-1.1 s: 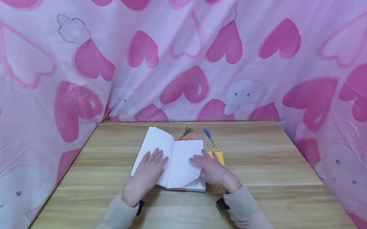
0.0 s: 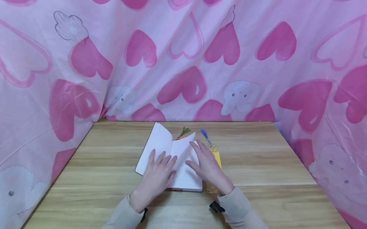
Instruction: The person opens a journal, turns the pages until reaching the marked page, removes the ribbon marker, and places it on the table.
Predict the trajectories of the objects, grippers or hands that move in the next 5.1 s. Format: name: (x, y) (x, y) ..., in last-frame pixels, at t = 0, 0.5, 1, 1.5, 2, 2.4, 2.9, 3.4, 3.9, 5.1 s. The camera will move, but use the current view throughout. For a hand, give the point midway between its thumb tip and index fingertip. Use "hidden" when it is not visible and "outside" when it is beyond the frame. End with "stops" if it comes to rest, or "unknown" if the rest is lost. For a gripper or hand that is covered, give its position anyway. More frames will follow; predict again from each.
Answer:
left hand: (176, 166) (167, 156) (162, 163) (162, 171) (164, 172) (174, 173) (182, 175) (180, 171) (174, 165) (159, 157)
right hand: (189, 153) (188, 157) (187, 165) (185, 174) (185, 179) (189, 176) (188, 170) (187, 165) (188, 154) (185, 179)

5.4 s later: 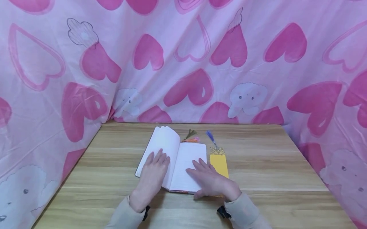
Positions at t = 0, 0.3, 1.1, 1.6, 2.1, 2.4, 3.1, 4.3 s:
left hand: (165, 164) (174, 175) (185, 182) (186, 183) (187, 178) (183, 175) (181, 166) (168, 167)
right hand: (190, 185) (192, 182) (196, 175) (196, 170) (193, 167) (192, 166) (193, 165) (195, 184)

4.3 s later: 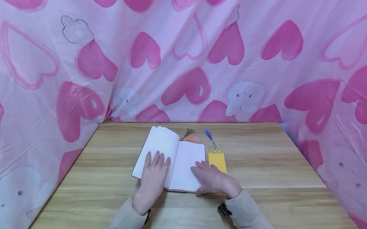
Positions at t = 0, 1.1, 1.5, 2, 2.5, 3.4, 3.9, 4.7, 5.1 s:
red bookmark with orange tassel: hidden hidden hidden (181, 171) (181, 171) (181, 171) (178, 167) (179, 165) (187, 159)
left hand: (165, 166) (185, 179) (187, 178) (182, 173) (174, 164) (163, 169) (165, 169) (162, 166) (164, 166)
right hand: (193, 183) (195, 173) (193, 167) (191, 161) (194, 155) (191, 158) (189, 162) (186, 158) (194, 150)

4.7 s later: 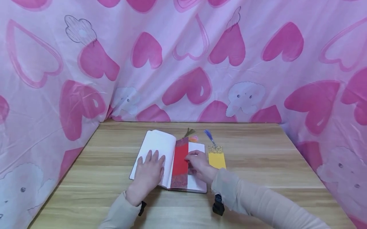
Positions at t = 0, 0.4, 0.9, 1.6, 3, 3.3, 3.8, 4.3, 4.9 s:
red bookmark with orange tassel: (181, 163) (189, 157) (211, 137) (238, 152) (237, 171) stops
right hand: (187, 158) (195, 150) (217, 129) (243, 146) (241, 169) (239, 169) (218, 160) (198, 164) (186, 179)

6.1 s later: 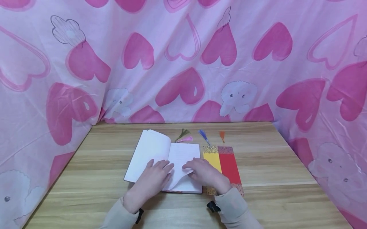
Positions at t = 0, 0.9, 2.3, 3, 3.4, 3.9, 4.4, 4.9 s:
left hand: (173, 173) (172, 169) (161, 166) (170, 175) (178, 179) (174, 172) (170, 164) (164, 157)
right hand: (185, 174) (184, 156) (183, 180) (186, 178) (186, 172) (183, 163) (183, 161) (183, 173)

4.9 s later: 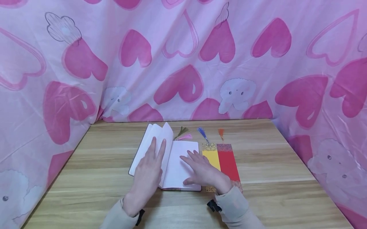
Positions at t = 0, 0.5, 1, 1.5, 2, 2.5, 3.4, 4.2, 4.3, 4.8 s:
left hand: (162, 156) (158, 159) (169, 174) (173, 180) (170, 180) (170, 180) (172, 168) (159, 168) (159, 170) (160, 172)
right hand: (182, 172) (182, 179) (183, 181) (182, 182) (182, 180) (180, 179) (179, 159) (183, 150) (184, 151) (178, 156)

